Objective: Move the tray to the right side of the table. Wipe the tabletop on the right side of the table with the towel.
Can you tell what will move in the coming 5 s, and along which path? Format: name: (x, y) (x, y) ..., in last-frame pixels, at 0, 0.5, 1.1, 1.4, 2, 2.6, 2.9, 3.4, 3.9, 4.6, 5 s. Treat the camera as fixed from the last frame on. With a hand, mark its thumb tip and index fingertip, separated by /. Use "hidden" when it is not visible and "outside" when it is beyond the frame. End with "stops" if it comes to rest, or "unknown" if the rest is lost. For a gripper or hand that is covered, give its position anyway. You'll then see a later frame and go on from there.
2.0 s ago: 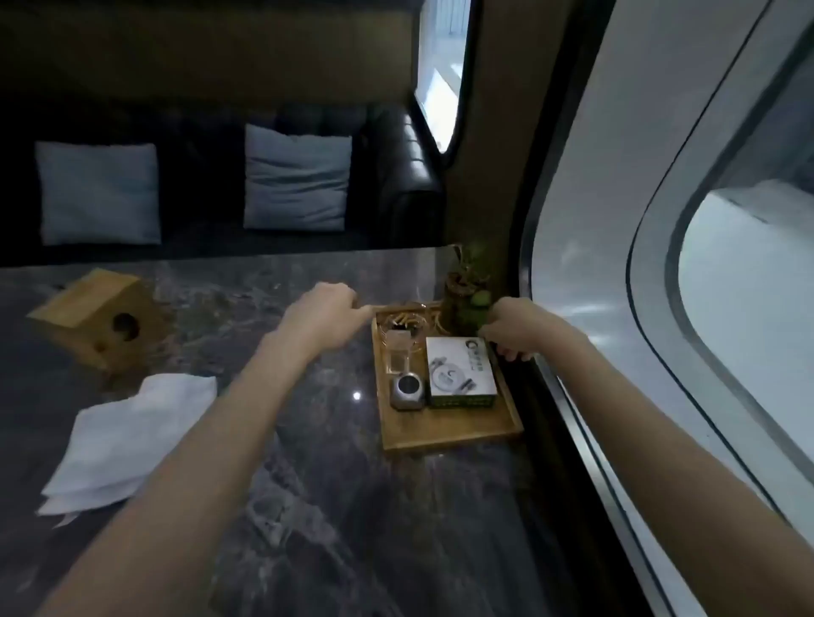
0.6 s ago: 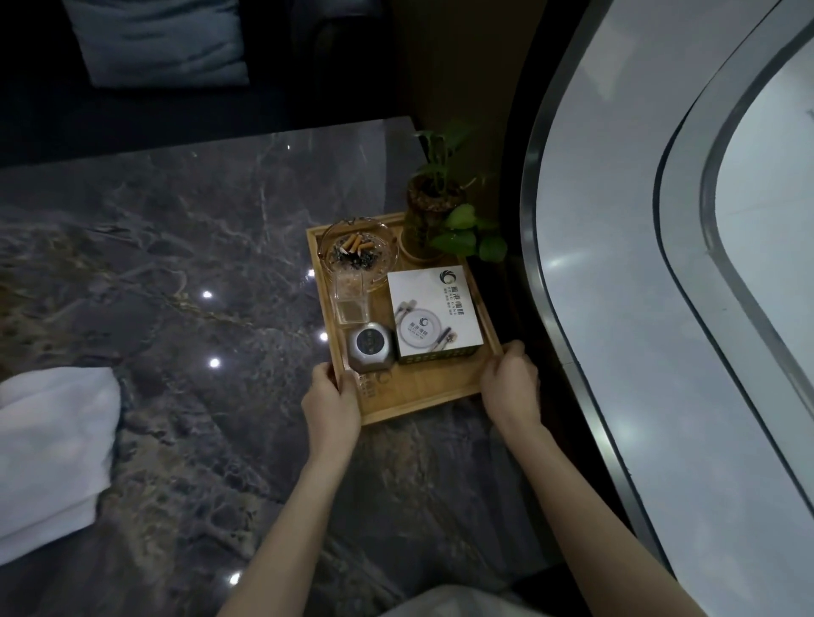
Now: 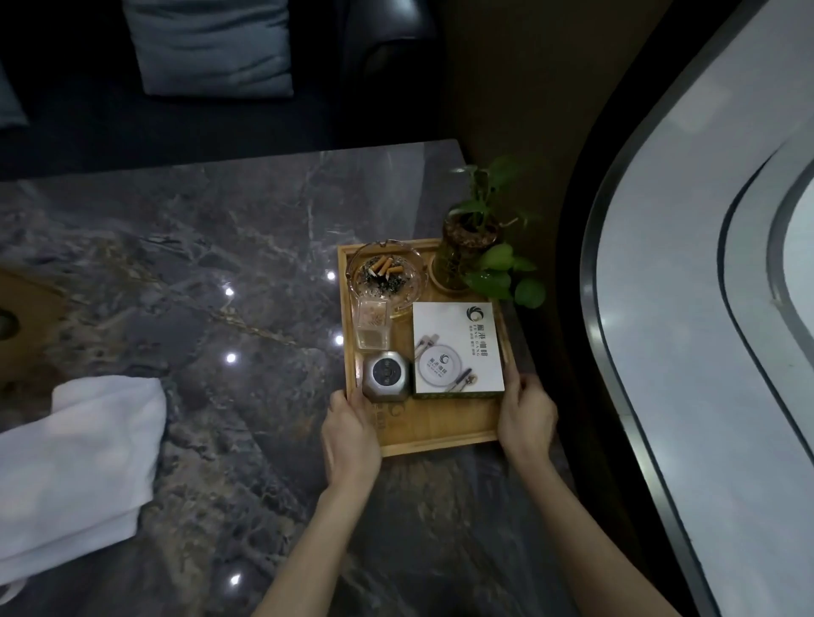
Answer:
wooden tray with plant, ashtray and small items: (426, 346) (320, 355) (271, 387) (270, 386) (274, 388) (266, 391) stops
white towel: (79, 473) (79, 473) (79, 473) (79, 473) (79, 473) (79, 473) (79, 473) (87, 470) (106, 473) (292, 427) (431, 423)
left hand: (351, 387)/(359, 399) (230, 417)/(246, 424) (179, 455)/(190, 461) (185, 455)/(196, 470) (188, 454)/(192, 470) (55, 461)/(79, 490) (43, 497)/outside (90, 506)/outside (89, 500)/(62, 469) (249, 480)/(260, 420) (410, 439)/(408, 394)
right hand: (514, 365)/(508, 381) (416, 366)/(416, 384) (362, 391)/(366, 408) (360, 394)/(366, 410) (364, 399)/(376, 421) (157, 374)/(168, 385) (44, 421)/(56, 380) (98, 439)/(117, 382) (26, 474)/(52, 459) (330, 409)/(305, 413) (497, 400)/(434, 384)

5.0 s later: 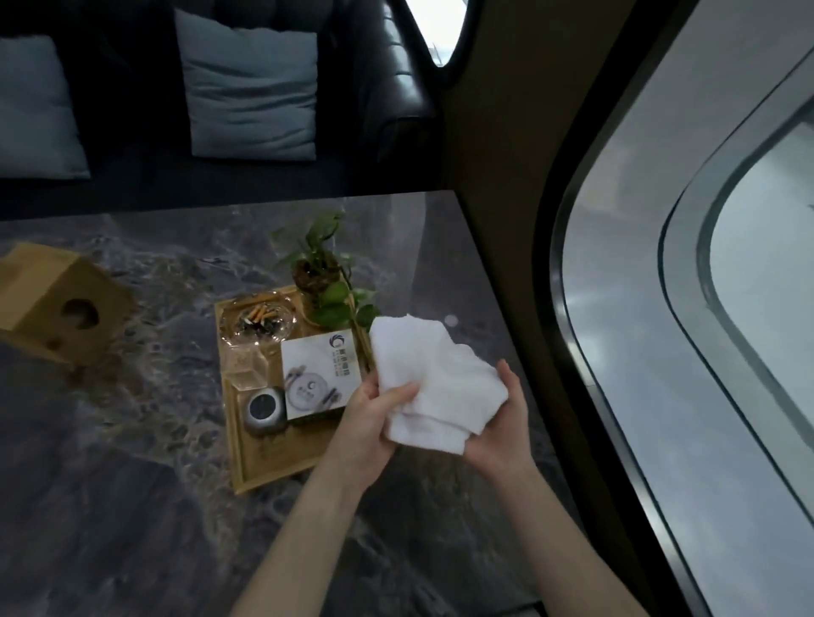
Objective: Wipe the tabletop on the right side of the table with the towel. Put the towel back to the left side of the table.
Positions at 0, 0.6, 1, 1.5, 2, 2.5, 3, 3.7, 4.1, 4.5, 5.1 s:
white towel: (435, 383) (500, 272) (455, 296) (451, 292) (435, 271) (449, 296) (447, 270) (441, 301) (458, 305) (272, 399) (79, 444)
left hand: (419, 383)/(417, 352) (431, 358)/(413, 330) (427, 375)/(405, 361) (426, 375)/(405, 358) (424, 377)/(405, 358) (425, 374)/(404, 356) (424, 377)/(406, 359) (420, 364)/(415, 349) (401, 321)/(383, 306) (220, 391)/(265, 380) (8, 443)/(34, 426)
right hand: (485, 356)/(437, 355) (507, 264)/(498, 256) (428, 337)/(440, 303) (421, 314)/(450, 277) (391, 294)/(413, 257) (422, 335)/(427, 294) (422, 280)/(428, 258) (448, 286)/(438, 301) (499, 258)/(453, 256) (292, 376)/(279, 362) (138, 410)/(156, 394)

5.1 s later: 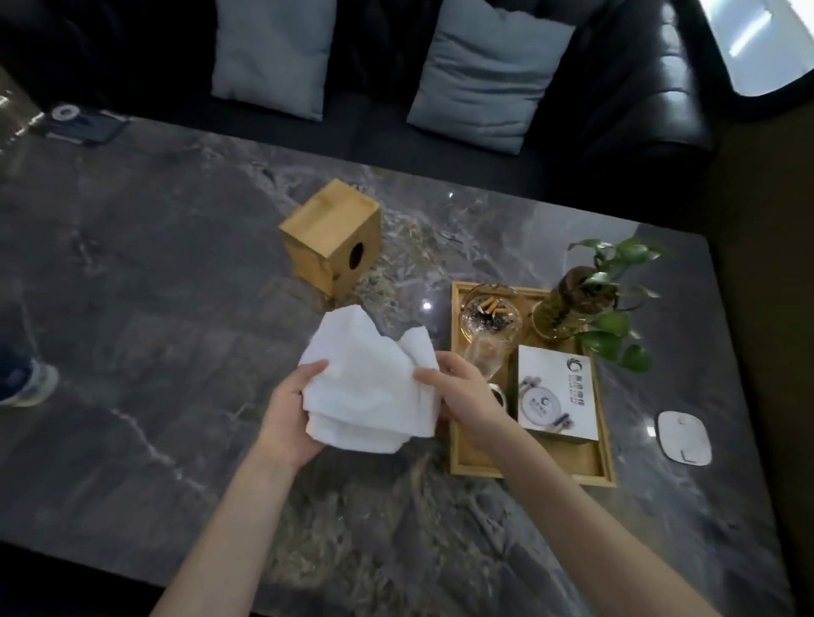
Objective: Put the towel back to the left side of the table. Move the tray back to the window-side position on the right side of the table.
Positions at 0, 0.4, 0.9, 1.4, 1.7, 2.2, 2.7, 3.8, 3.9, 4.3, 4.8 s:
wooden tray with plant, ashtray and small items: (528, 385) (528, 385) (528, 385) (528, 385) (550, 392) (554, 393) (565, 394) (737, 408) (751, 425) (766, 463) (754, 460)
white towel: (369, 380) (364, 390) (367, 396) (354, 397) stops
left hand: (333, 362)/(358, 356) (316, 384)/(330, 378) (325, 416)/(296, 386) (426, 414)/(430, 425) (468, 434)/(453, 434) (459, 436)/(447, 436) (464, 404)/(451, 414) (596, 412)/(597, 450) (608, 423)/(604, 460) (621, 452)/(624, 490) (619, 465)/(616, 494)
right hand: (414, 368)/(418, 356) (418, 371)/(408, 371) (423, 410)/(414, 379) (463, 389)/(453, 387) (626, 436)/(643, 418) (599, 450)/(604, 447) (614, 426)/(597, 436) (781, 443)/(750, 463) (796, 464)/(762, 482) (802, 511)/(766, 526) (778, 514)/(759, 526)

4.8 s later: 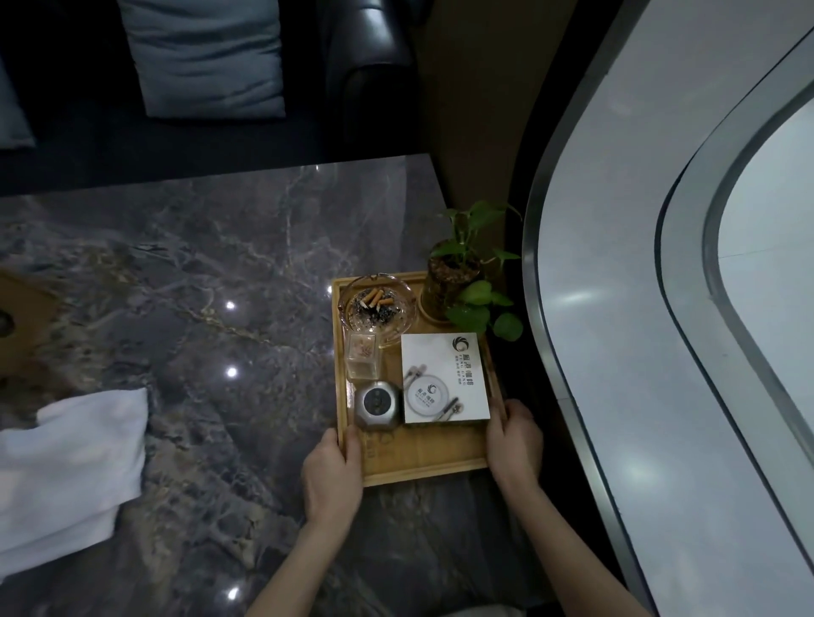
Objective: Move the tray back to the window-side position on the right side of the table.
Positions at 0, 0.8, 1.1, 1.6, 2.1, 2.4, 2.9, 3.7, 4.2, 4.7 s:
wooden tray with plant, ashtray and small items: (416, 378) (415, 380) (417, 380) (416, 364) (420, 330) (417, 313) stops
left hand: (347, 423)/(352, 452) (353, 455)/(345, 453) (392, 496)/(365, 447) (402, 478)/(364, 428) (403, 431)/(367, 389) (403, 408)/(368, 370) (405, 412)/(372, 365) (386, 395)/(353, 354) (390, 403)/(355, 360) (397, 397)/(363, 361)
right hand: (497, 400)/(495, 414) (503, 444)/(505, 418) (467, 488)/(483, 445) (457, 475)/(490, 426) (457, 431)/(489, 384) (456, 410)/(485, 364) (456, 406)/(486, 363) (465, 412)/(489, 368) (461, 422)/(492, 376) (465, 412)/(499, 369)

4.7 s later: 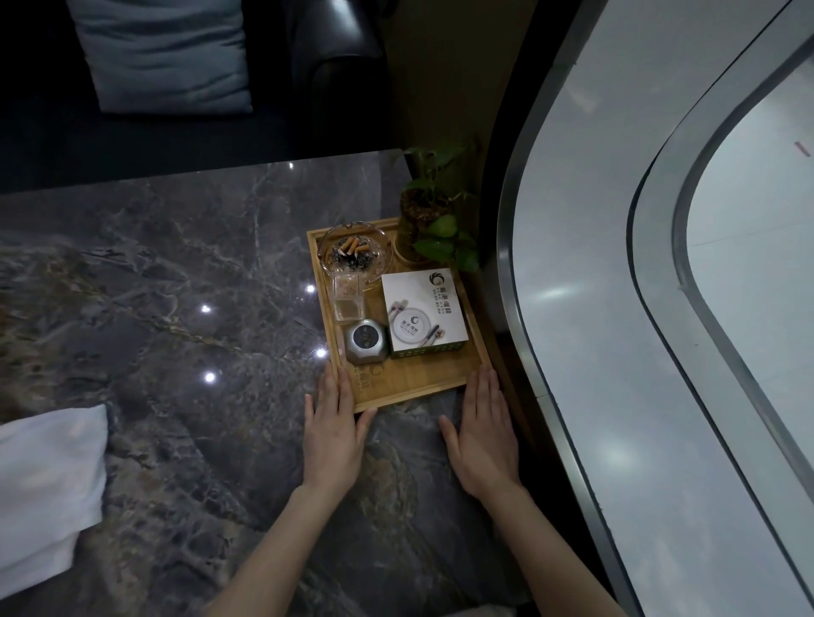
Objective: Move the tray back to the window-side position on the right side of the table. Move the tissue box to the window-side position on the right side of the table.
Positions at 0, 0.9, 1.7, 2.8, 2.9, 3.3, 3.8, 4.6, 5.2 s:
wooden tissue box: outside outside outside outside outside outside (337, 487) (442, 575) (437, 568)
left hand: (375, 401)/(339, 365) (314, 368)/(317, 386) outside outside outside outside (283, 557)/(210, 438) outside/(367, 537) outside/(381, 542)
right hand: (446, 413)/(479, 368) (380, 369)/(395, 394) outside outside outside outside/(21, 253) (394, 500)/(388, 470) (502, 588)/(482, 582) (525, 570)/(485, 545)

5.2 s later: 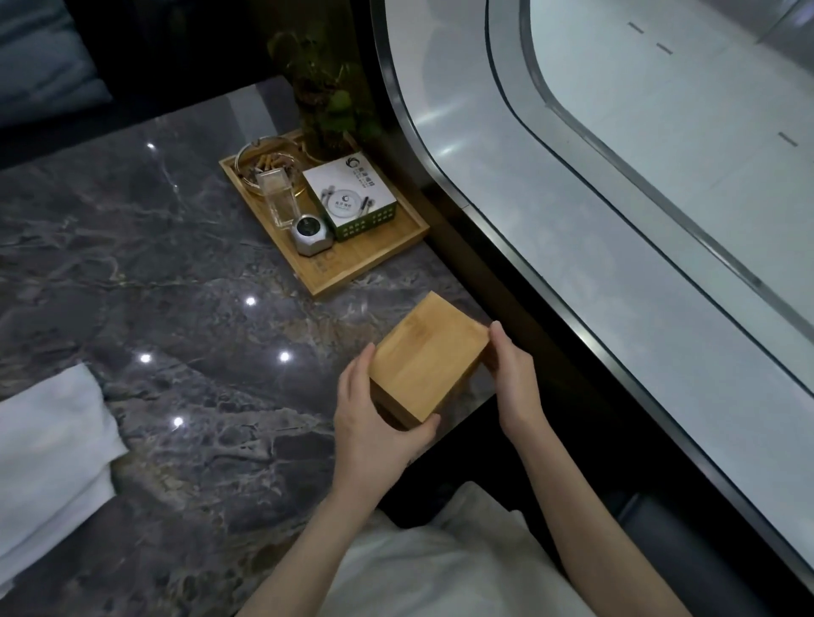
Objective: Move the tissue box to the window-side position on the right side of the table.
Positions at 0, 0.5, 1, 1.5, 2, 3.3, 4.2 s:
wooden tissue box: (430, 357) (401, 374) (393, 372) (388, 370) (399, 366) (420, 268) (428, 254)
left hand: (441, 415)/(376, 335) (368, 374)/(343, 355) (352, 376)/(354, 377) (361, 378)/(326, 339) (378, 402)/(350, 355) (396, 288)/(379, 251) (403, 265)/(393, 227)
right hand: (491, 320)/(459, 325) (402, 291)/(398, 299) (381, 292)/(380, 305) (394, 341)/(409, 300) (402, 412)/(421, 363) (414, 304)/(441, 270) (411, 287)/(446, 263)

